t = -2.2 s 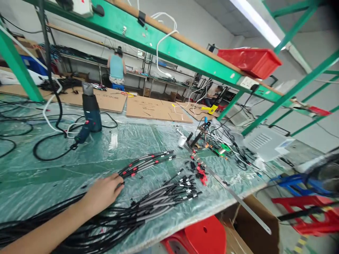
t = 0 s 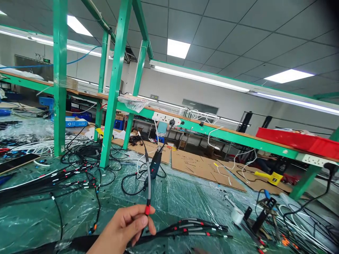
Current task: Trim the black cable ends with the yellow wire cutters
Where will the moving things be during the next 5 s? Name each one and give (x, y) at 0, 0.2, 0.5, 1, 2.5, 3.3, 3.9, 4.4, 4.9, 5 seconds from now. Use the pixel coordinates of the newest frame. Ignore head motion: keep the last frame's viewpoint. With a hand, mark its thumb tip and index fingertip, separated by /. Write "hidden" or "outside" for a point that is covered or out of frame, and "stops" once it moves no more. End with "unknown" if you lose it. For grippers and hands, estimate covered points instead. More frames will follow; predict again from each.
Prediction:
black cable with grey sleeve and red tape: (149, 198) (161, 200) (173, 206) (168, 203) (169, 211) (150, 200) (161, 204) (171, 214) (170, 217) (170, 217)
left hand: (150, 213)/(156, 214) (161, 219)/(163, 231) (167, 227)/(169, 230) (156, 220)/(155, 239) (162, 229)/(160, 243) (153, 218)/(155, 235) (156, 222)/(157, 226) (155, 224)/(160, 221) (152, 227)/(161, 229) (152, 227)/(159, 232)

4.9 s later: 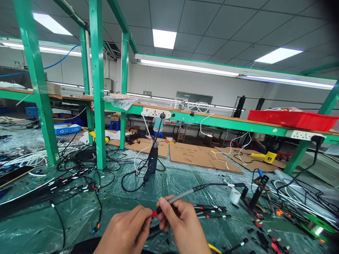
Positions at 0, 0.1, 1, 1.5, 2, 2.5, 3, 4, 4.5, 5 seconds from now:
black cable with grey sleeve and red tape: (163, 206) (164, 207) (163, 209) (163, 210) (163, 217) (166, 218) (164, 217) (167, 223) (167, 222) (167, 220)
left hand: (146, 218)/(155, 219) (146, 218)/(154, 222) (145, 220)/(154, 223) (151, 212)/(151, 218) (153, 214)/(152, 229) (154, 218)/(158, 229) (148, 219)/(155, 222) (150, 222)/(157, 228) (151, 221)/(158, 226) (149, 204)/(149, 218)
right hand: (160, 197)/(157, 207) (160, 197)/(157, 209) (158, 201)/(156, 216) (159, 207)/(155, 219) (155, 211)/(157, 227) (157, 213)/(156, 224) (155, 211)/(157, 230) (159, 222)/(156, 225) (163, 222)/(158, 221) (162, 222)/(157, 220)

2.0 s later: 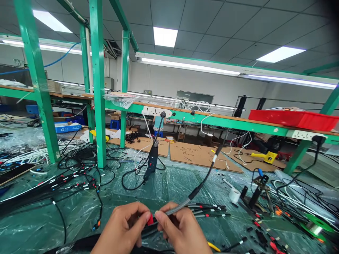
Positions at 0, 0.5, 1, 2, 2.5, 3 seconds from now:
black cable with grey sleeve and red tape: (163, 214) (166, 216) (164, 215) (167, 221) (167, 220) (167, 218)
left hand: (153, 212)/(152, 226) (154, 216)/(158, 227) (148, 216)/(155, 219) (150, 220)/(157, 225) (151, 219)/(158, 224) (149, 202)/(149, 216)
right hand: (155, 209)/(157, 225) (157, 211)/(155, 222) (155, 209)/(157, 227) (159, 219)/(156, 223) (162, 220)/(158, 219) (162, 220)/(157, 218)

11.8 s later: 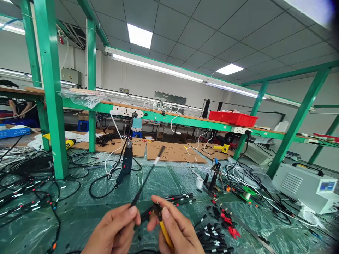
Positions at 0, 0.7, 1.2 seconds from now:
black cable with grey sleeve and red tape: hidden (130, 229) (129, 213)
yellow wire cutters: (164, 229) (154, 233) hidden
right hand: (162, 209)/(150, 199) (159, 221)/(150, 213) unknown

